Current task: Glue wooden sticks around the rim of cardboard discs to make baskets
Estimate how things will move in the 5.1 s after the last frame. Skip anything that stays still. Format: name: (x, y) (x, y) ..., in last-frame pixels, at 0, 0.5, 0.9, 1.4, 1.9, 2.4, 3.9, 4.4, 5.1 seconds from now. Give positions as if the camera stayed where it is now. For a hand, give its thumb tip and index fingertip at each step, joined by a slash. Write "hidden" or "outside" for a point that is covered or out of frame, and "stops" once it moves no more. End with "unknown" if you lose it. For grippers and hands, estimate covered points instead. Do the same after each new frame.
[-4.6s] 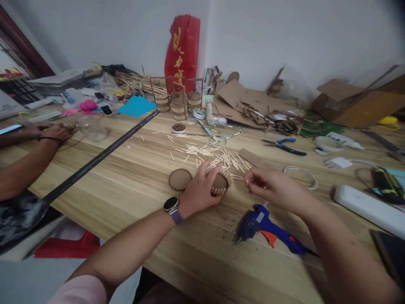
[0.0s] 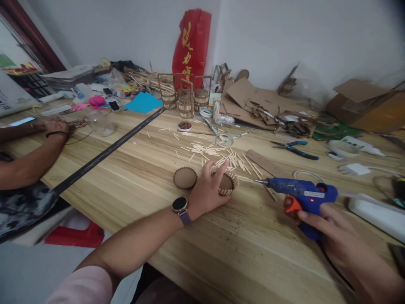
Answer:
blue hot glue gun: hidden (280, 204) (274, 209) (270, 209) (269, 209) (269, 209) (267, 226) stops

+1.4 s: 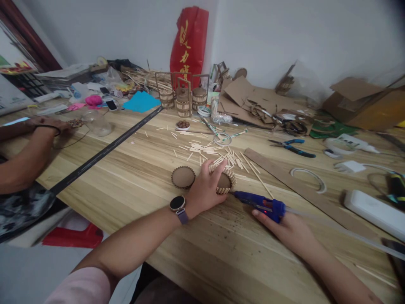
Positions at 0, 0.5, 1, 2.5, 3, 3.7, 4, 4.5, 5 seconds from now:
blue hot glue gun: (268, 207) (267, 206) (267, 206) (264, 224) stops
short wooden stick: hidden hidden hidden hidden (244, 170) (248, 177) (237, 186) (230, 190) (230, 190)
right hand: (254, 210)/(251, 214) (253, 210)/(251, 212) (253, 210)/(252, 213) (267, 194)/(274, 202) (250, 173)/(246, 173) (249, 179)/(245, 180) (238, 188)/(235, 191) (235, 188)/(230, 192) (233, 189)/(230, 192)

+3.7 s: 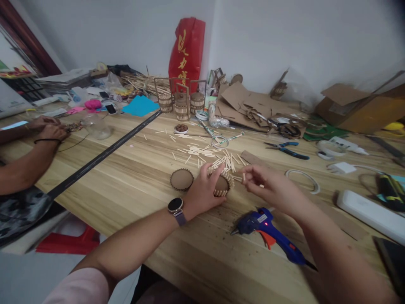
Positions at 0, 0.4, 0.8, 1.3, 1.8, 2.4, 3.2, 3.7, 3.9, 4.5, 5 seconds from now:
cardboard basket ringed with sticks: (221, 183) (221, 183) (221, 184) (221, 184) (221, 184) (221, 184) (220, 184) (221, 184) (221, 185) (222, 187) (233, 186)
short wooden stick: (244, 178) (234, 187) (227, 192) (228, 192) hidden hidden hidden hidden hidden hidden hidden
left hand: (223, 199)/(224, 164) (224, 199)/(224, 164) (225, 198)/(224, 165) (225, 199)/(225, 164) (224, 199)/(225, 165) (224, 199)/(225, 164) (224, 199)/(226, 164) (229, 210)/(226, 165) (229, 213)/(226, 165) (225, 206)/(226, 166) (238, 218)/(236, 174)
right hand: (245, 181)/(242, 181) (235, 189)/(232, 193) (232, 190)/(227, 194) (230, 191)/(227, 193) (229, 188)/(227, 191) (230, 189)/(226, 191) (230, 189)/(226, 191) (229, 189)/(227, 192) (230, 189)/(227, 192) (223, 196)/(223, 198) (240, 194)/(239, 196)

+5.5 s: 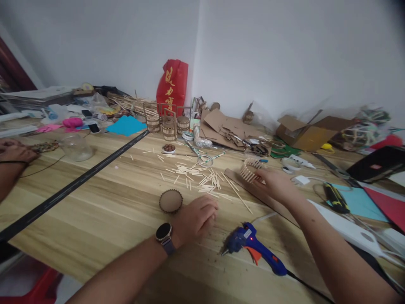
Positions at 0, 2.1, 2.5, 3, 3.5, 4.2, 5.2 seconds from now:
blue hot glue gun: (247, 237) (261, 219) (265, 221) (262, 227) (256, 237) (253, 238) (248, 238)
cardboard disc with corrugated rim: (171, 201) (206, 210) stops
left hand: (213, 215)/(217, 221) (212, 232)/(212, 200) (212, 232)/(215, 200) (211, 231)/(218, 203) (207, 228)/(217, 201) (211, 233)/(216, 199) (211, 230)/(216, 201)
right hand: (253, 179)/(253, 181) (265, 239)/(257, 227) (251, 229)/(248, 231) (251, 233)/(247, 232) (242, 244)/(242, 237) (240, 241)/(241, 244) (235, 240)/(238, 244)

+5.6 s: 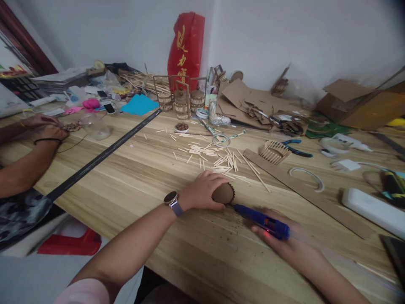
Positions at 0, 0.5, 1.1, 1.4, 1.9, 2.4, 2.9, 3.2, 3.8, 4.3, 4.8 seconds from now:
short wooden stick: hidden hidden hidden hidden hidden hidden hidden (237, 171) (245, 186) (231, 201) (228, 201)
right hand: (252, 223)/(255, 227) (252, 223)/(255, 227) (254, 223)/(257, 228) (253, 222)/(255, 226) (256, 219)/(257, 217) (265, 227)/(269, 246) (260, 193)/(269, 203) (246, 177)/(238, 178) (246, 189)/(245, 193) (233, 201)/(231, 205) (232, 200)/(232, 207)

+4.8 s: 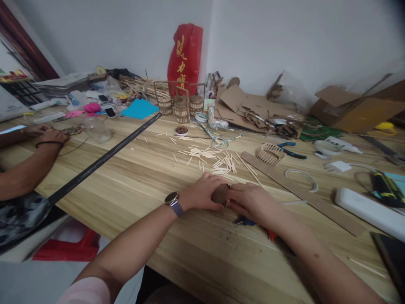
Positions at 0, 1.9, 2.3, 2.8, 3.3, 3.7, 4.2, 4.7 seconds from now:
blue hot glue gun: (256, 223) hidden (274, 197) (273, 209) (266, 212) stops

